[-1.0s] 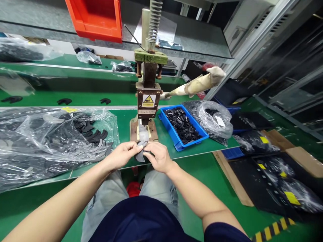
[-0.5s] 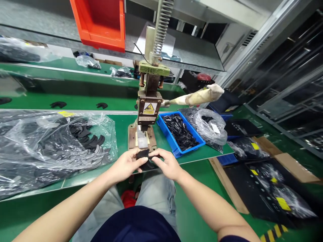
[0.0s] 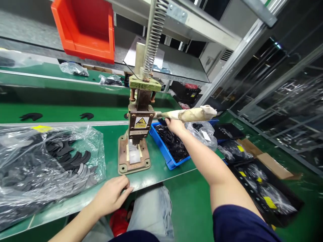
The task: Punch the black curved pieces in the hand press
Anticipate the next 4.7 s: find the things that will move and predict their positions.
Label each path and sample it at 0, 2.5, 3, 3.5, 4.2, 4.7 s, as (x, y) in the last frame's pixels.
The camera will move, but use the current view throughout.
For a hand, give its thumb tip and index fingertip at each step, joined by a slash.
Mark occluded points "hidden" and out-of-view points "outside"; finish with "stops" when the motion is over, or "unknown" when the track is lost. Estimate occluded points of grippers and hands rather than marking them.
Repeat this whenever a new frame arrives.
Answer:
small black band: hidden hidden hidden (130, 174) (128, 180) (127, 181)

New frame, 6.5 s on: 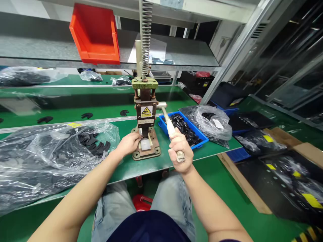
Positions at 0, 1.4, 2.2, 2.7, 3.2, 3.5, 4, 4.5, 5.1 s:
black and grey curved piece: hidden (111, 158) (119, 139) (131, 137) (140, 136) (140, 135) hidden hidden hidden
black and grey curved piece: hidden hidden hidden hidden hidden hidden hidden (104, 146) (116, 139)
left hand: (140, 138)/(143, 139) (108, 163)/(116, 157) (125, 142)/(116, 142) (135, 138)/(129, 138) (146, 135)/(140, 136) (147, 136)/(143, 135) (133, 143)/(133, 143) (103, 148)/(102, 143) (120, 144)/(112, 143)

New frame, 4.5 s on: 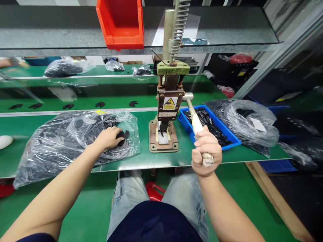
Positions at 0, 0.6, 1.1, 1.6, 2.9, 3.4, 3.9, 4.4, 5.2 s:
tape-wrapped press lever: (196, 122) (198, 124) (198, 125) (198, 125) (200, 122) (226, 89) stops
small black band: (162, 133) (162, 133) (162, 133) (162, 133) (162, 133) (152, 142) (164, 157) (158, 159) (162, 153)
black and grey curved piece: hidden hidden hidden hidden hidden (148, 146) (158, 163) (157, 161) (160, 160)
black and grey curved piece: (123, 136) (135, 131) (153, 129) (156, 128) (157, 129) (147, 139) (157, 154) (156, 153) (160, 154)
left hand: (122, 138)/(122, 132) (138, 136)/(131, 134) (157, 132)/(151, 130) (159, 130)/(155, 130) (160, 131)/(157, 131) (151, 140)/(145, 142) (161, 154)/(156, 157) (158, 153)/(152, 154) (162, 153)/(153, 161)
right hand: (193, 150)/(197, 150) (193, 151)/(197, 151) (193, 151)/(198, 152) (193, 151)/(198, 151) (198, 143)/(207, 140) (174, 138)/(175, 131) (160, 156)/(161, 156) (162, 160)/(161, 158) (163, 160)/(163, 158)

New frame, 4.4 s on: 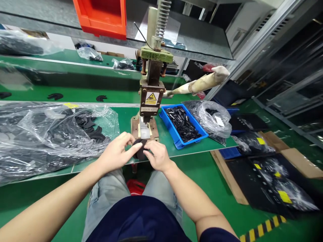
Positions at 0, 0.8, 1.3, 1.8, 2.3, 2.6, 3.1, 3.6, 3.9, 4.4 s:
small black band: (141, 150) (144, 144) (150, 151) hidden hidden hidden hidden hidden hidden hidden
black and grey curved piece: (139, 153) (143, 152) (147, 160) hidden hidden hidden hidden hidden hidden hidden
black and grey curved piece: (138, 145) (142, 146) (145, 152) hidden hidden hidden hidden hidden hidden hidden
left hand: (141, 145)/(135, 146) (145, 145)/(135, 153) (148, 150)/(147, 150) (143, 155)/(139, 158) (143, 155)/(140, 157) (163, 173)/(166, 165) (187, 212)/(194, 201) (178, 226)/(185, 214) (164, 201)/(162, 199) (153, 196)/(150, 197)
right hand: (144, 151)/(143, 150) (146, 151)/(145, 150) (152, 155)/(150, 153) (173, 107)/(171, 106) (179, 102)/(178, 103) (184, 121)/(181, 119) (179, 130)/(177, 128) (180, 130)/(179, 126) (184, 134)/(187, 131) (184, 136)/(183, 132)

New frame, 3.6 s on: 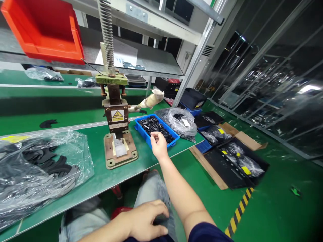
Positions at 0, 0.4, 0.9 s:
left hand: (165, 234)/(170, 218) (149, 214)/(148, 213) (137, 214)/(135, 216)
right hand: (153, 137)/(151, 134) (159, 140)/(161, 136) (159, 141)/(158, 138)

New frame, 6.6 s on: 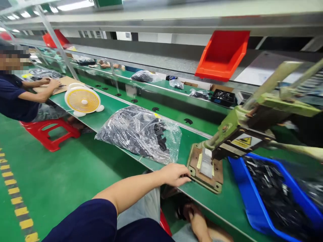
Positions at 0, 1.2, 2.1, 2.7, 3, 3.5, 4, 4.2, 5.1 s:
tape-wrapped press lever: (300, 149) (300, 149) outside (279, 185) (266, 182) (269, 184) (263, 185) (263, 182) (260, 183)
small black band: (189, 176) (206, 220) (212, 165) (212, 164) (214, 164) (214, 164) (214, 164) (214, 164) hidden
black and grey curved piece: hidden hidden hidden hidden hidden (166, 142) (187, 147) (199, 156) (203, 156)
left hand: (190, 181)/(188, 177) (192, 214)/(192, 213) (203, 163)/(202, 164) (203, 163)/(206, 165) (176, 143)/(177, 140) (167, 146)/(166, 142) (195, 153)/(184, 149) (205, 159)/(195, 156) (209, 164)/(203, 158)

